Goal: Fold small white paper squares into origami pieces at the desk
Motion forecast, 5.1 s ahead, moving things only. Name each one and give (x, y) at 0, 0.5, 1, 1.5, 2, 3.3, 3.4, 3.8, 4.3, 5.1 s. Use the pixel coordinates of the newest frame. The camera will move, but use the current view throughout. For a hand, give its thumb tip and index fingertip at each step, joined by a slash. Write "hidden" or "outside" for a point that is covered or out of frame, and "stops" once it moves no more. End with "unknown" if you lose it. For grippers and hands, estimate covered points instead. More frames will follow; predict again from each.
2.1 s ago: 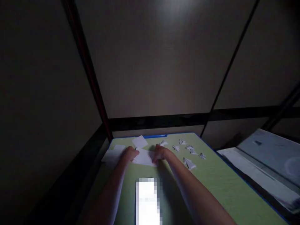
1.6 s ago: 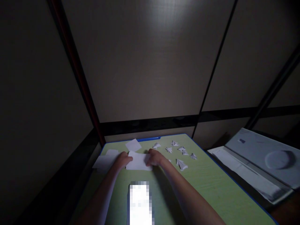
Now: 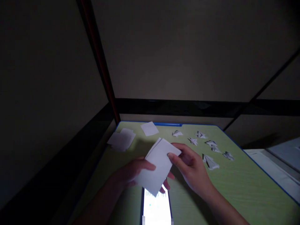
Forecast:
stack of white rectangular paper slips: (158, 166) (159, 156) (159, 156) (157, 153) (159, 148) (161, 153) (162, 153) (163, 150) (159, 154) (165, 157)
left hand: (156, 170)/(170, 176) (159, 155)/(166, 162) (158, 152)/(159, 155) (154, 150)/(151, 151) (148, 145)/(145, 145) (156, 151)/(154, 149) (156, 152)/(156, 149) (153, 150)/(152, 149) (151, 147)/(146, 146) (157, 155)/(156, 143)
right hand: (170, 155)/(169, 149) (164, 155)/(165, 159) (167, 152)/(169, 154) (168, 152)/(173, 160) (174, 147)/(173, 148) (172, 149)/(169, 149) (172, 149)/(170, 148) (176, 145)/(174, 144) (172, 152)/(168, 148) (169, 150)/(166, 149)

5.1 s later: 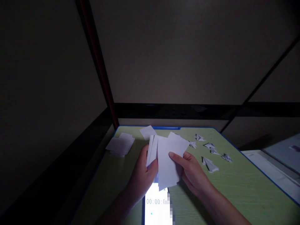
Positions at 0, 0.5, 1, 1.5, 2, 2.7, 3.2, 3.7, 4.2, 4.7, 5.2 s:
stack of white rectangular paper slips: (165, 159) (165, 160) (156, 141) (157, 144) (164, 138) (162, 150) (167, 155) (161, 158) (165, 152) (162, 164) (159, 171)
left hand: (157, 158)/(156, 145) (153, 155)/(146, 140) unknown
right hand: (169, 152)/(166, 151) (167, 153)/(166, 152) (156, 137)/(158, 132) (161, 130)/(158, 133) (174, 124)/(169, 131) unknown

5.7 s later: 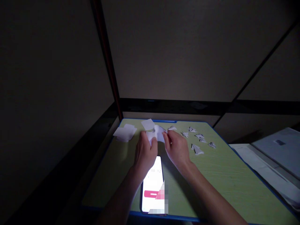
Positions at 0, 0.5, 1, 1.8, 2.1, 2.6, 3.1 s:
stack of white rectangular paper slips: (156, 134) (157, 141) (146, 136) (148, 136) (148, 136) (147, 135) (155, 133)
left hand: (154, 139)/(151, 138) (143, 133)/(142, 133) (137, 134)/(136, 132) (138, 134)/(137, 133) (138, 133)/(138, 133) (138, 132)/(137, 132) (144, 133)/(143, 133)
right hand: (163, 134)/(166, 142) (171, 142)/(167, 145) (152, 202)/(144, 195) (163, 202)/(156, 191) (161, 205)/(154, 194) (163, 204)/(155, 193) (165, 127)/(162, 130)

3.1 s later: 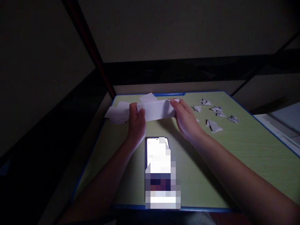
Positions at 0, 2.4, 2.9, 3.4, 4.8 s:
stack of white rectangular paper slips: (157, 110) (155, 118) (154, 118) (157, 117) (157, 126)
right hand: (172, 100)/(167, 105) (163, 116)/(164, 115) (164, 116)/(164, 113) (166, 115)/(166, 113) (163, 122)/(165, 126)

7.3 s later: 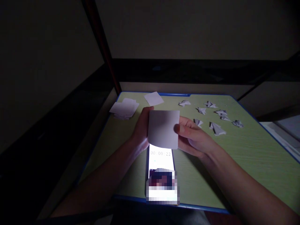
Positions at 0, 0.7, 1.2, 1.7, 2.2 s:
stack of white rectangular paper slips: (163, 129) (166, 103) (156, 107) (169, 112) (168, 110)
left hand: (156, 100)/(160, 120) (170, 113)/(166, 103) (161, 118)/(161, 101) (175, 133)/(163, 96) (158, 106)/(156, 104)
right hand: (175, 128)/(167, 130) (180, 106)/(180, 106) (169, 112)/(167, 114) (181, 108)/(185, 113) (181, 109)/(177, 110)

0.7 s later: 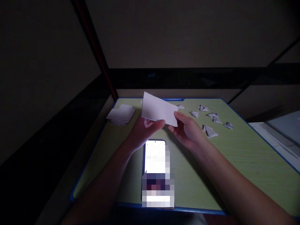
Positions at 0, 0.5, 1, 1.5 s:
stack of white rectangular paper slips: (158, 109) (149, 113) (162, 117) (161, 116)
left hand: (162, 119)/(159, 109) (154, 124)/(153, 108) (169, 137)/(155, 103) (151, 112)/(150, 110)
right hand: (173, 111)/(173, 112) (161, 118)/(160, 120) (172, 114)/(175, 118) (171, 115)/(169, 115)

